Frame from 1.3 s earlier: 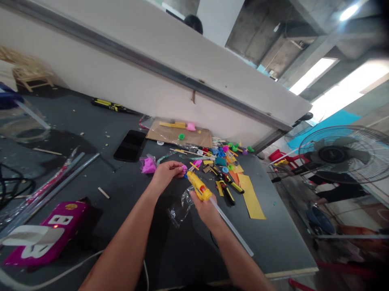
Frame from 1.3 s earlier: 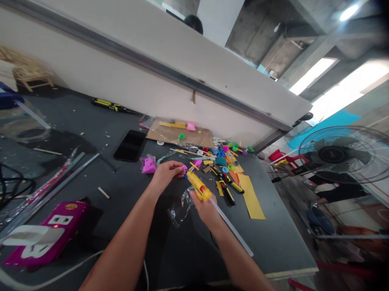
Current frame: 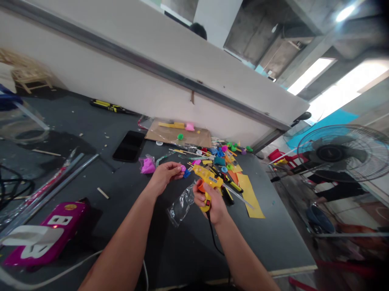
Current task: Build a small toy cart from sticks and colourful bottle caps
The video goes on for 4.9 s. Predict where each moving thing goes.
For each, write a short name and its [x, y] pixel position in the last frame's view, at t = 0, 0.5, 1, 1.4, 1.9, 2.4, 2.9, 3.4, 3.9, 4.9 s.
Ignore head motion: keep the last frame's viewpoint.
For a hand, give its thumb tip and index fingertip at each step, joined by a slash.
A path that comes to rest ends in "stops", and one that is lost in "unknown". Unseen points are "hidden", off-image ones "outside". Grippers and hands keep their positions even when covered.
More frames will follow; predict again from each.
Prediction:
yellow hot glue gun: [207, 179] [229, 173] [270, 200] [258, 198] stops
small pink plastic piece: [183, 169] [183, 170] [174, 155] [185, 164] [185, 164] [183, 167] [184, 165] hidden hidden [182, 166]
left hand: [183, 168]/[182, 167] [182, 169]/[182, 168] [175, 157]/[174, 154] [186, 165]/[184, 163] [185, 164]/[182, 162] [186, 166]/[184, 166] [186, 164]/[184, 165] stops
right hand: [204, 184]/[199, 184] [236, 177]/[227, 174] [271, 201]/[267, 199] [264, 199]/[266, 206] [206, 178]/[200, 176] [200, 175]/[198, 170] [189, 174]/[187, 171] [183, 172]/[181, 167] stops

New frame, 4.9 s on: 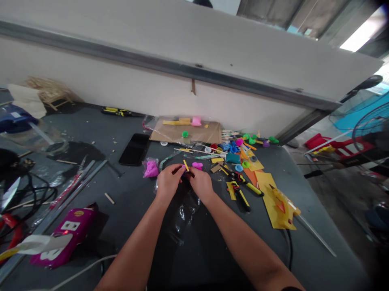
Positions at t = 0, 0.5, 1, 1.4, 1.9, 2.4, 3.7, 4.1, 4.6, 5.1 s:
left hand: [184, 167]/[184, 166] [185, 168]/[184, 166] [184, 170]/[182, 166] [183, 170]/[185, 167] [179, 171]/[178, 164] [177, 171]/[182, 169] [181, 169]/[183, 166] [178, 168]/[177, 160] [177, 173]/[178, 163] [175, 172]/[176, 161]
right hand: [187, 174]/[185, 169] [187, 173]/[185, 169] [187, 173]/[185, 169] [186, 174]/[184, 169] [186, 174]/[184, 169] [186, 175]/[184, 170] [187, 174]/[184, 170] [185, 173]/[184, 169] [196, 169]/[192, 166] [233, 154]/[234, 145]

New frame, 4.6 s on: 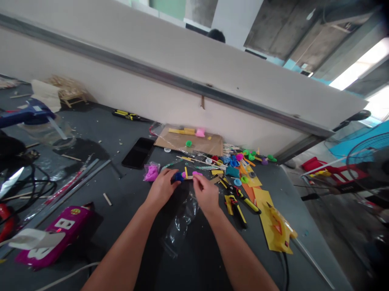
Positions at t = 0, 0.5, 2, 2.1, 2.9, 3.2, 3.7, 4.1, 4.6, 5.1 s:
left hand: [178, 181]/[180, 170] [177, 179]/[178, 169] [171, 174]/[172, 167] [177, 176]/[177, 166] [177, 197]/[177, 205] [178, 200]/[178, 207] [180, 198]/[180, 200] [203, 224]/[211, 215] [187, 208]/[189, 210] [136, 187]/[137, 183]
right hand: [197, 179]/[194, 175] [235, 167]/[236, 159] [230, 149]/[224, 148] [231, 161]/[227, 162] [201, 176]/[203, 178] [188, 174]/[189, 174] [211, 172]/[208, 174] [197, 224]/[193, 235] [223, 235]/[198, 222] [260, 221]/[240, 205]

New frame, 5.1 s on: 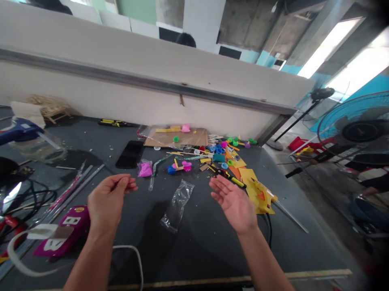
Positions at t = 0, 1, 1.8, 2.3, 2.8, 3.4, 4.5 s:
yellow hot glue gun: [263, 195] [263, 195] [263, 195] [263, 195] [264, 193] [264, 192] [267, 183]
empty clear plastic bag: [177, 206] [177, 206] [177, 206] [186, 167] [190, 140] stops
yellow paper sheet: [255, 190] [255, 190] [255, 190] [255, 190] [255, 190] [254, 184] [259, 179]
left hand: [130, 177]/[130, 176] [191, 206]/[193, 208] [157, 193]/[161, 190] [168, 198]/[173, 195] [169, 200]/[174, 199] [175, 205]/[177, 203] [161, 171]/[163, 168]
right hand: [233, 184]/[219, 177] [181, 225]/[185, 199] [185, 193]/[186, 178] [193, 155]/[192, 157] [218, 137]/[222, 133] [256, 204]/[261, 200] [182, 176]/[181, 173]

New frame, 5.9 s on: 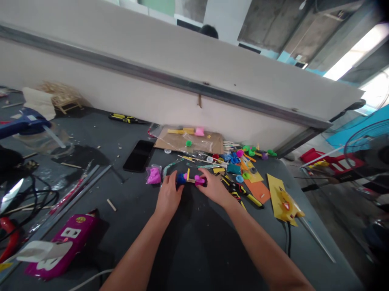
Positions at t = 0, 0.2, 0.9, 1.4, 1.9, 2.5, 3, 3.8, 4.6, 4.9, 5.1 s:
left hand: [180, 185]/[178, 171] [175, 185]/[174, 174] [176, 192]/[180, 175] [177, 191]/[182, 175] [177, 192]/[182, 175] [177, 192]/[181, 174] [177, 191]/[182, 175] [179, 191]/[183, 177] [178, 188]/[181, 179] [169, 184]/[171, 174] [170, 182]/[171, 171]
right hand: [198, 186]/[198, 170] [190, 194]/[196, 175] [193, 186]/[190, 175] [191, 186]/[187, 175] [190, 186]/[186, 176] [189, 186]/[187, 174] [189, 187]/[188, 174] [189, 186]/[186, 177] [184, 194]/[187, 178] [186, 197]/[190, 180] [194, 192]/[198, 176]

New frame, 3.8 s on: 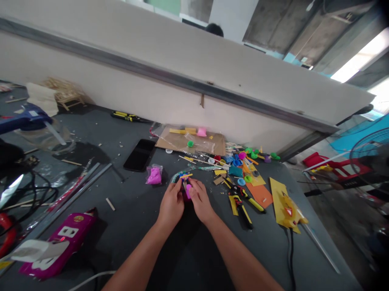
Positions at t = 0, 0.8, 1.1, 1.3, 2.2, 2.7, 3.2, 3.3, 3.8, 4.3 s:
small pink plastic piece: hidden hidden hidden [184, 177] [188, 184] stops
left hand: [180, 192]/[184, 178] [179, 189]/[182, 179] [169, 184]/[172, 174] [170, 183]/[172, 172] [182, 190]/[184, 178] [182, 190]/[185, 179] [180, 194]/[189, 182] stops
right hand: [190, 188]/[187, 178] [185, 195]/[188, 179] [186, 198]/[191, 181] [195, 193]/[199, 178] [201, 193]/[197, 188] [191, 192]/[191, 182] [193, 191]/[191, 181] [194, 191]/[191, 181] stops

